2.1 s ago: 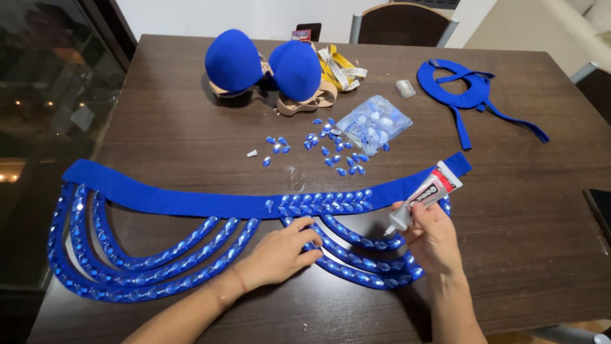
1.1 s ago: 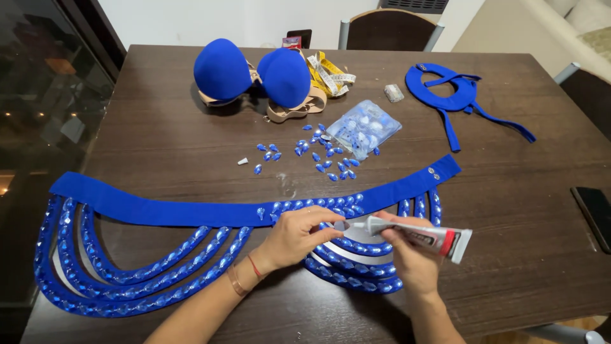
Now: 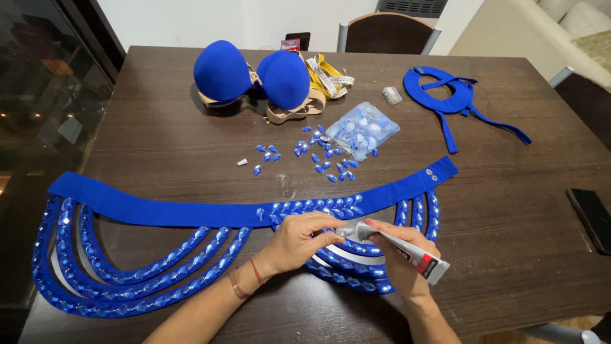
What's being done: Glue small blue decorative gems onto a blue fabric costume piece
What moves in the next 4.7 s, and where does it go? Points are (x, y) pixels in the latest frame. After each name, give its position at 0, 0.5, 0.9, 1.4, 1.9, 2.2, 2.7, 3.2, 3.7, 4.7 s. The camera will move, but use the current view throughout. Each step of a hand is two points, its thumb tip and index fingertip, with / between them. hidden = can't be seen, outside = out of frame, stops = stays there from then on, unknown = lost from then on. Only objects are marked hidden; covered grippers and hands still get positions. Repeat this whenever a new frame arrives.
B-7000 glue tube: (403, 248) (403, 250) (415, 235) (304, 290) (320, 304) stops
blue fabric belt with jeweled loops: (251, 215) (251, 215) (251, 215) (251, 215) (251, 215) (251, 215) (251, 215) (251, 215) (253, 216) (228, 221)
small blue teardrop gem: (341, 231) (340, 229) (335, 223) (334, 225) (349, 254) (350, 258) (343, 243) (346, 239) (384, 188) (337, 213)
left hand: (340, 236)/(344, 229) (337, 235)/(342, 226) (334, 232)/(336, 219) (334, 234)/(334, 221) (351, 262)/(352, 248) (349, 259)/(353, 251) (346, 248)/(346, 237) (346, 250)/(347, 233) (256, 230)/(250, 198) (226, 235)/(223, 206)
right hand: (373, 233)/(371, 223) (374, 235)/(374, 232) (383, 231)/(399, 218) (309, 304)/(299, 262) (362, 253)/(359, 259) (362, 258)/(354, 252) (343, 260)/(349, 238) (349, 248)/(353, 241) (383, 195)/(390, 184) (343, 219)/(341, 214)

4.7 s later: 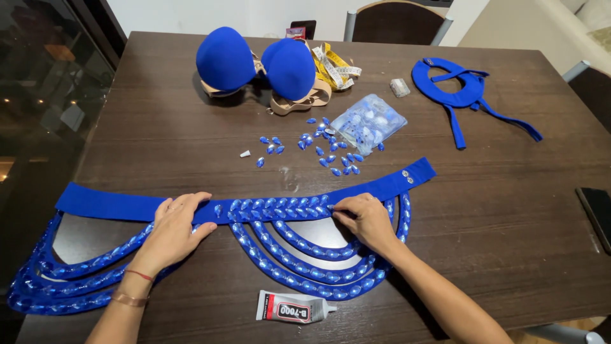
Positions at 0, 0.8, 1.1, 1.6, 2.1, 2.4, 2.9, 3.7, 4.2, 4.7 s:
B-7000 glue tube: (294, 309) (294, 309) (294, 309) (294, 309) (294, 309) (294, 309) (294, 309) (294, 309) (287, 304) (321, 287)
small blue teardrop gem: hidden hidden hidden hidden hidden hidden (330, 128) (304, 187) (236, 171) (249, 175)
left hand: (211, 226)/(209, 195) (212, 226)/(211, 196) (212, 227)/(210, 196) (213, 226)/(211, 197) (206, 206)/(202, 203) (182, 199)/(177, 223) (186, 202)/(181, 223) (305, 190)/(304, 181) (242, 181)/(232, 165) (254, 183)/(246, 170)
right hand: (335, 214)/(333, 209) (334, 215)/(333, 208) (338, 205)/(338, 200) (333, 211)/(334, 208) (336, 147)/(342, 138) (331, 142)/(328, 136) (332, 144)/(334, 130) (309, 187)/(308, 176) (296, 318)/(291, 286) (327, 298)/(315, 280)

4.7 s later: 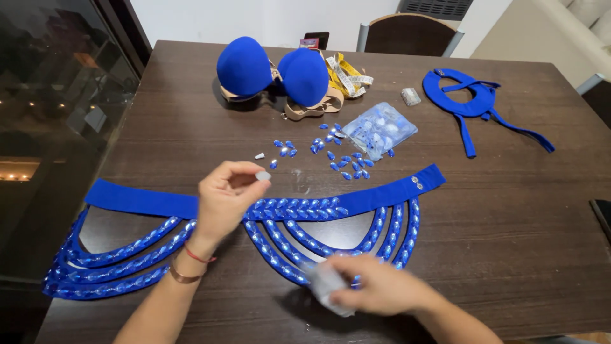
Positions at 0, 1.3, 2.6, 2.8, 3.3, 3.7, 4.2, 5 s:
B-7000 glue tube: (329, 287) (413, 231) (426, 231) (446, 224) (429, 232) (428, 242) stops
small blue teardrop gem: (263, 176) (361, 237) (360, 235) (358, 232) (340, 219) (339, 224) (338, 226) (348, 199)
left hand: (268, 184)/(260, 171) (363, 248)/(347, 222) (361, 246)/(344, 221) (358, 244)/(342, 221) (343, 227)/(318, 195) (341, 232)/(325, 207) (334, 235)/(332, 210) (316, 223)/(307, 203)
right hand: (335, 300)/(323, 281) (467, 200)/(420, 226) (477, 201)/(427, 229) (501, 207)/(447, 224) (427, 224)/(432, 218) (413, 218)/(422, 202) (344, 231)/(339, 220) (349, 199)/(350, 191)

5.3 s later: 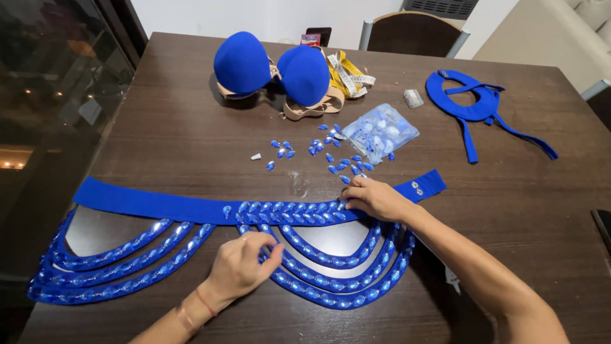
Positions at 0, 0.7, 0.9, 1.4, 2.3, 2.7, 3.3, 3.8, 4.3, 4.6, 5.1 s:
B-7000 glue tube: (447, 270) (447, 270) (447, 270) (440, 257) (435, 246) (479, 223) (457, 206) (455, 206) (433, 216) (406, 256) (393, 269)
small blue teardrop gem: hidden hidden hidden hidden hidden hidden hidden hidden (378, 227) (353, 254) hidden
left hand: (280, 245)/(269, 241) (269, 244)/(250, 244) (268, 244)/(248, 243) (268, 244)/(248, 245) (278, 195)/(273, 177) (333, 157)/(333, 161) (358, 163)/(359, 160) (353, 158)/(355, 161) (384, 220)/(381, 210) (351, 256)/(348, 237) (344, 264)/(347, 246)
right hand: (347, 205)/(341, 200) (348, 208)/(340, 199) (349, 205)/(342, 197) (344, 206)/(342, 204) (435, 259)/(444, 234) (460, 229)/(459, 210) (434, 207)/(435, 198) (431, 207)/(432, 198) (422, 209)/(410, 207) (388, 226)/(371, 229) (372, 224)/(357, 226)

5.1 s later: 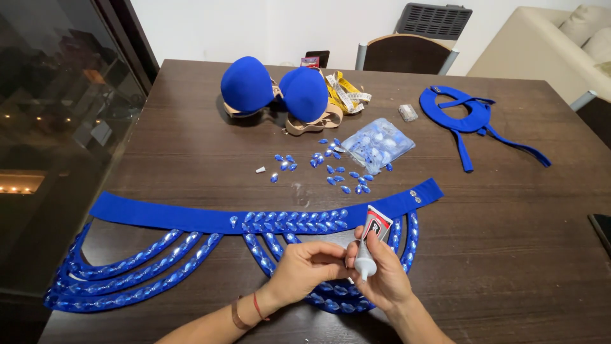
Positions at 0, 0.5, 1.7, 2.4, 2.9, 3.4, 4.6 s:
B-7000 glue tube: (371, 241) (378, 232) (391, 209) (381, 212) (384, 213) (384, 213) (438, 256)
left hand: (345, 273)/(347, 255) (342, 256)/(346, 241) (344, 242)/(341, 229) (343, 240)/(340, 226) stops
right hand: (372, 234)/(357, 235) (370, 236)/(360, 222) (443, 170)/(408, 198) (434, 172)/(393, 207) (437, 173)/(395, 208) (438, 173)/(395, 208) (441, 227)/(436, 234)

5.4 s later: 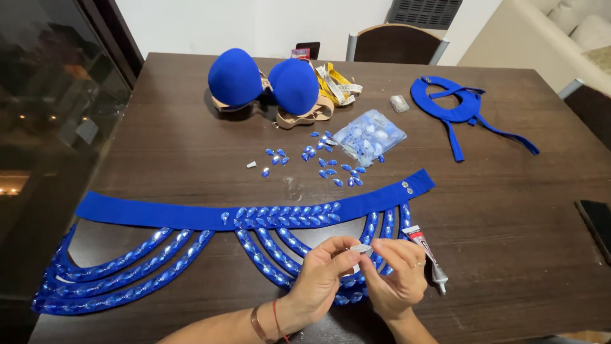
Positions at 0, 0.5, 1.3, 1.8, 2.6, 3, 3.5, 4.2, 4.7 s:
small blue teardrop gem: (360, 248) (362, 256) (362, 277) (347, 220) (346, 221) (343, 222) (345, 222) (345, 222) hidden
left hand: (358, 255)/(357, 245) (359, 265)/(359, 253) (363, 292)/(366, 273) (307, 328)/(292, 310) outside outside outside outside outside
right hand: (362, 250)/(375, 246) (357, 258)/(371, 250) (363, 291)/(359, 268) (351, 229)/(341, 216) (352, 229)/(342, 215) (348, 227)/(341, 220) (368, 203)/(363, 199) (347, 220)/(344, 215) (339, 217)/(343, 213)

